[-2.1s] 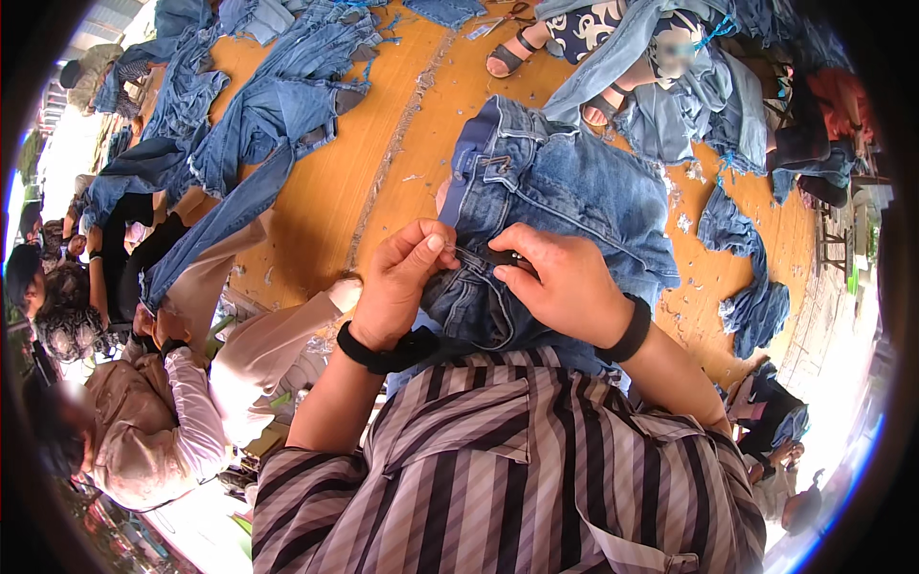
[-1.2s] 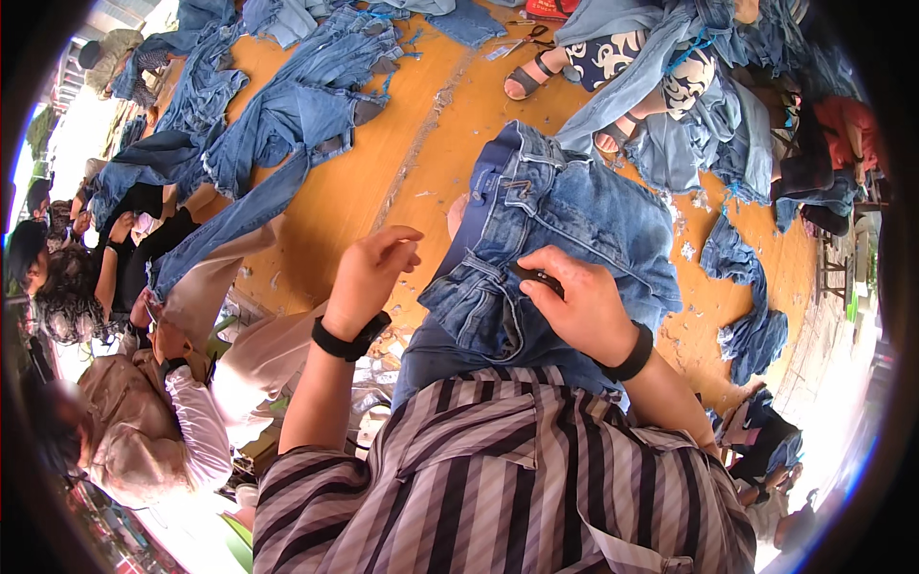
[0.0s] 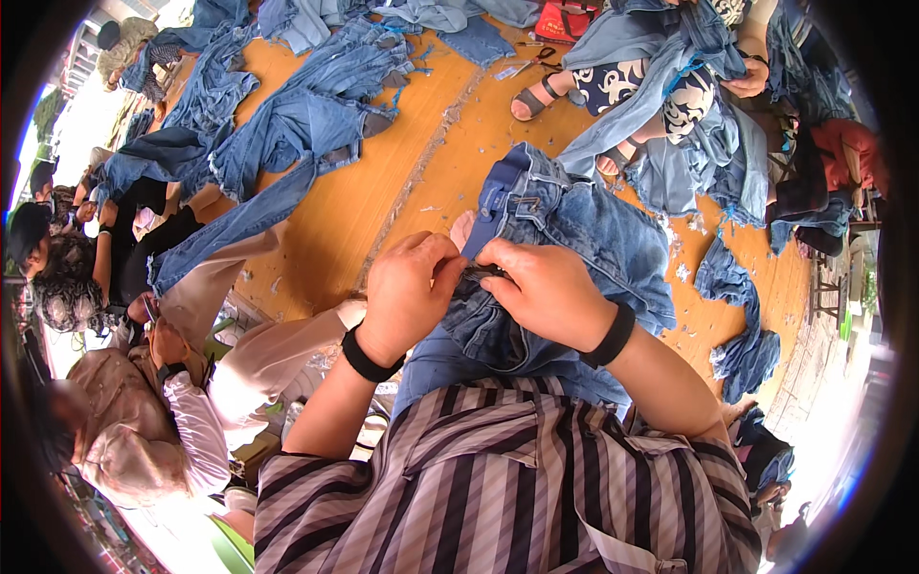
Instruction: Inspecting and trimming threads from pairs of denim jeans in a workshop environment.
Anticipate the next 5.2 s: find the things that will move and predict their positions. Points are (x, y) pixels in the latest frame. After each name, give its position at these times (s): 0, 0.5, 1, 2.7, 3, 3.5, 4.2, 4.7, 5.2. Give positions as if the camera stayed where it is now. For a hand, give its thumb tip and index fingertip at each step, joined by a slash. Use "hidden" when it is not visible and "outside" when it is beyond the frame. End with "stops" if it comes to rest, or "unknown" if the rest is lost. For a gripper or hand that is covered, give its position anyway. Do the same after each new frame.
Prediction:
blue denim jeans with navy inner waistband: (553, 247) (551, 246) (553, 258) (575, 266) (581, 279) stops
small black thread snips: (492, 270) (549, 264) (597, 259) (659, 272) (680, 303) (679, 319) (629, 305) (625, 302) (630, 307)
left hand: (458, 263)/(451, 262) (443, 248)/(437, 249) (475, 241)/(474, 231) (506, 226)/(483, 236) (503, 236)/(488, 247) (500, 239)/(507, 241) (494, 240)/(502, 240) stops
right hand: (488, 281)/(489, 264) (487, 273)/(487, 259) (579, 261)/(588, 241) (634, 267)/(648, 249) (670, 305)/(679, 294) (667, 321)/(674, 307) (620, 312)/(633, 296) stops

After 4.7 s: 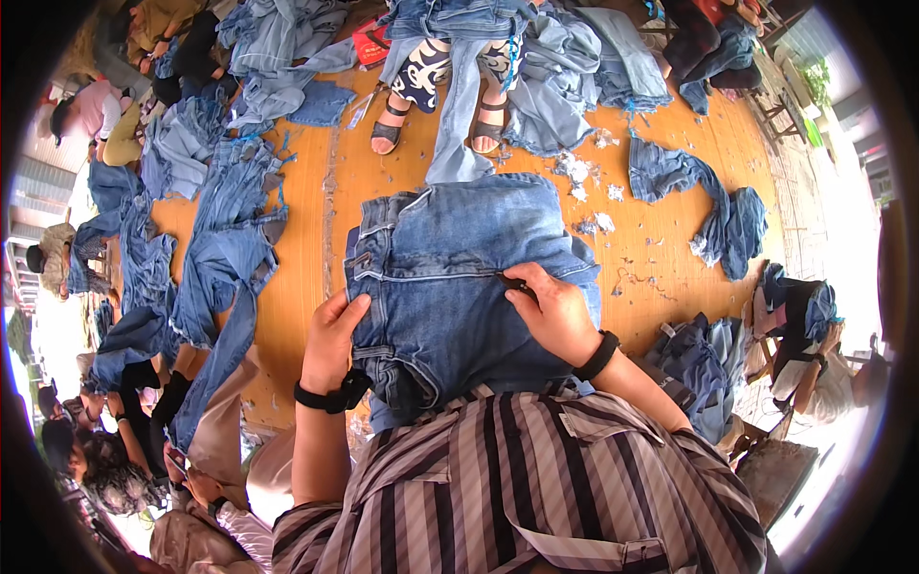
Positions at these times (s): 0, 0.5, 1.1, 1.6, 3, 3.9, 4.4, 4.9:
blue denim jeans with navy inner waistband: (464, 284) (462, 285) (461, 285) (460, 285) (458, 286) (436, 275) (417, 273) (413, 270)
small black thread snips: (515, 283) (524, 285) (498, 283) (501, 285) (481, 273) (439, 268) (402, 270) (398, 272)
left hand: (364, 301)/(374, 292) (364, 300)/(375, 294) (365, 303)/(377, 297) (367, 303)/(377, 301) (372, 296)/(383, 295) (378, 287)/(381, 271) (365, 286)/(355, 267) (362, 282)/(354, 271)
right hand: (511, 294)/(514, 274) (514, 292)/(515, 273) (494, 294)/(494, 275) (495, 294)/(494, 278) (476, 278)/(482, 268) (436, 286)/(428, 254) (403, 287)/(393, 259) (402, 286)/(392, 260)

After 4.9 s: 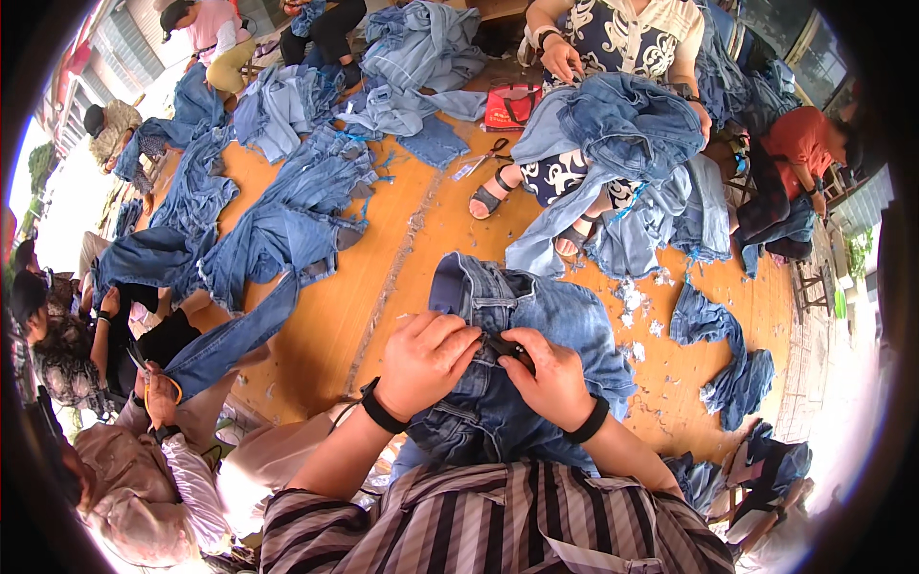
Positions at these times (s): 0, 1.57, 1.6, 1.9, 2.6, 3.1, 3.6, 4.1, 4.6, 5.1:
left hand: (473, 344)/(476, 334) (469, 334)/(471, 327) (470, 335)/(471, 328) (469, 332)/(470, 327) (470, 341)/(466, 339) (469, 341)/(465, 340) (467, 340)/(464, 338) (417, 321)/(419, 319) (459, 337)/(459, 330) (463, 342)/(461, 337)

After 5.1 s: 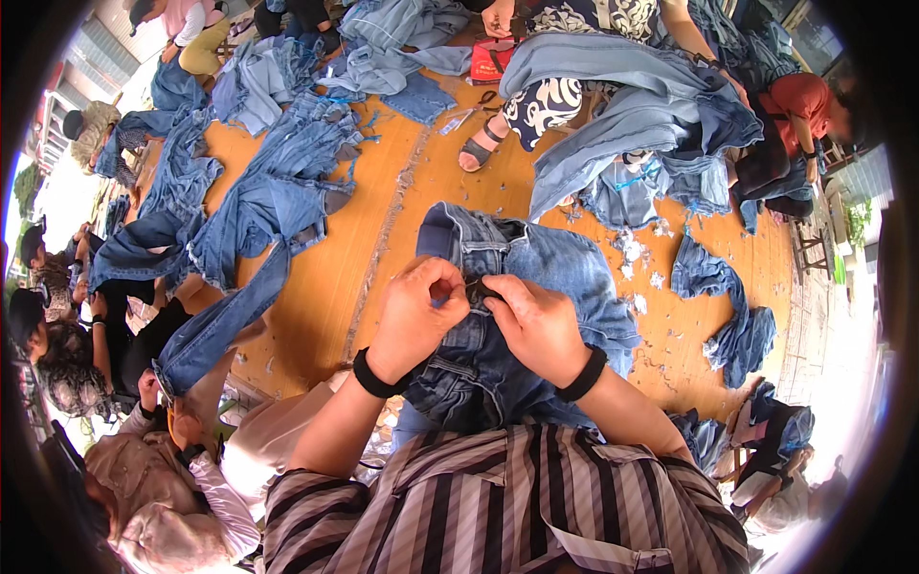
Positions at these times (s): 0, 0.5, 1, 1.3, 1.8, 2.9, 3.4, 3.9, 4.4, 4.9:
small black thread snips: (490, 293) (507, 304) (499, 304) (507, 297) (494, 280) (526, 291) (528, 267) (535, 282) (554, 282) (530, 318)
left hand: (456, 294)/(454, 288) (405, 285)/(416, 276) (415, 297)/(431, 287) (422, 288)/(433, 278) (446, 272)/(446, 264) (467, 290)/(469, 267) (468, 297)/(479, 272) (480, 303)/(478, 277) (493, 326)/(514, 277) (495, 315)/(510, 264)
right hand: (491, 302)/(493, 285) (502, 314)/(504, 291) (495, 313)/(493, 293) (498, 307)/(499, 288) (488, 292)/(491, 267) (507, 294)/(517, 284) (523, 281)/(521, 293) (513, 292)/(520, 286) (528, 289)/(540, 274) (520, 331)/(528, 298)

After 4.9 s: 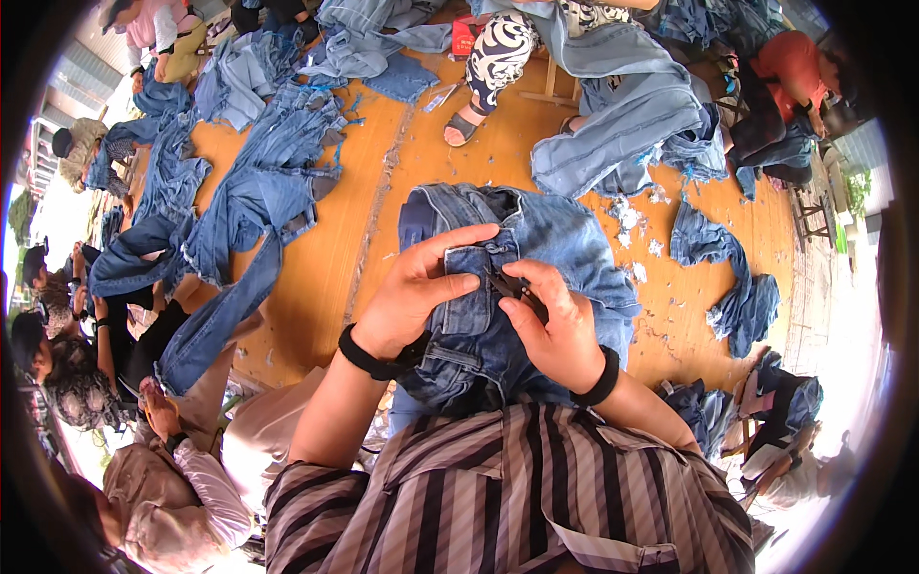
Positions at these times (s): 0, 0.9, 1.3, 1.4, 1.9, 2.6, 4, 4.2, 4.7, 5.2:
blue denim jeans with navy inner waistband: (510, 290) (512, 289) (514, 288) (513, 288) (514, 288) (514, 292) (514, 291) (516, 283) (526, 307) (530, 311)
small black thread snips: (515, 288) (516, 278) (509, 281) (511, 280) (520, 305) (544, 276) (620, 236) (617, 253) (626, 294) (557, 319)
left hand: (478, 287)/(491, 232) (480, 280)/(491, 226) (480, 280)/(489, 225) (480, 280)/(490, 226) (475, 270)/(489, 223) (480, 278)/(490, 228) (451, 294)/(469, 276) (470, 278)/(469, 275) (464, 327)/(480, 259) (466, 336)/(459, 289)
right hand: (507, 303)/(512, 267) (507, 293)/(511, 266) (504, 296)/(505, 266) (503, 296)/(504, 267) (506, 319)/(508, 288) (530, 282)/(534, 252) (607, 249)/(616, 230) (609, 259)/(611, 259) (621, 301)/(620, 298) (549, 328)/(550, 306)

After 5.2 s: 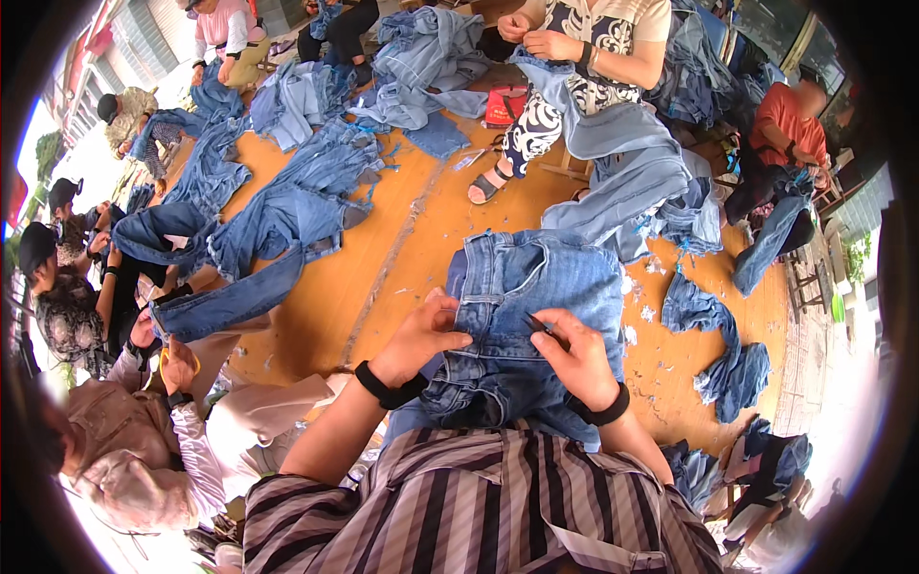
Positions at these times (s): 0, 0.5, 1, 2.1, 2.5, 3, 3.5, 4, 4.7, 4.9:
blue denim jeans with navy inner waistband: (524, 323) (525, 308) (521, 302) (531, 306) stops
small black thread snips: (546, 330) (512, 335) (511, 327) (530, 322) (538, 321) (521, 352) (518, 339) (515, 326) stops
left hand: (466, 340)/(466, 302) (478, 328)/(488, 318) (472, 324)/(483, 311) (486, 350)/(500, 334) (483, 326)/(491, 316) (491, 330)/(497, 318) (491, 328)/(499, 315) (485, 319)/(495, 312) (487, 325)/(497, 307) (488, 329)/(497, 309)
right hand: (538, 336)/(541, 319) (503, 347)/(508, 318) (506, 338)/(512, 311) (506, 272)/(502, 277) (542, 301)/(516, 317) (527, 337)/(508, 353) (524, 330)/(507, 344) (522, 325)/(506, 336) (519, 318)/(506, 331) (518, 318)/(504, 331)

